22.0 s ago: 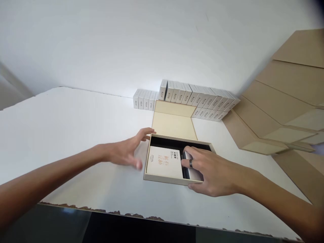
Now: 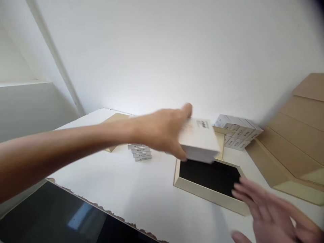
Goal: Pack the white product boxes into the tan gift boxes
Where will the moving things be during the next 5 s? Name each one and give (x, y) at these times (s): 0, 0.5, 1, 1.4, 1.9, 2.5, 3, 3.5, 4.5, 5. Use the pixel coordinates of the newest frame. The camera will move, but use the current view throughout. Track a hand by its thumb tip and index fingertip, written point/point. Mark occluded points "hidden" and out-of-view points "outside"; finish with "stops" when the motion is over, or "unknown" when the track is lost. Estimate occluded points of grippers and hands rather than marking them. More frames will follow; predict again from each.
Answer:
white product box: (198, 135) (220, 169) (200, 177) (198, 173) hidden hidden hidden hidden hidden hidden
white product box: (197, 155) outside (249, 183) (225, 171) (196, 176) stops
white product box: hidden (146, 126) (146, 126) (146, 126) (146, 126) (148, 122) (214, 171) (249, 189) (228, 182) (232, 194)
white product box: hidden (143, 135) (143, 135) (143, 135) (143, 135) (149, 132) (222, 192) (287, 220) outside outside
left hand: (186, 157)/(185, 120) (214, 193)/(211, 160) (210, 193)/(205, 173) (198, 203)/(200, 175) (154, 153)/(151, 130) (147, 135)/(148, 118) (231, 181)/(225, 188) unknown

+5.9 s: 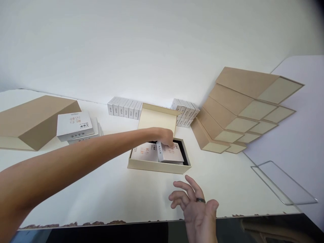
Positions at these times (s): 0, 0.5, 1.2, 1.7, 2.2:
white product box: (145, 153) (145, 153) (145, 153) (138, 165) (136, 162)
white product box: (171, 153) (175, 161) (177, 164) (170, 162) (169, 161)
left hand: (177, 148)/(172, 148) (186, 160)/(178, 157) (173, 182)/(175, 148) (143, 180)/(162, 156) (145, 182)/(158, 149)
right hand: (215, 202)/(185, 176) (210, 201)/(194, 183) (167, 182)/(184, 167) (164, 179)/(163, 163) (164, 179)/(160, 164)

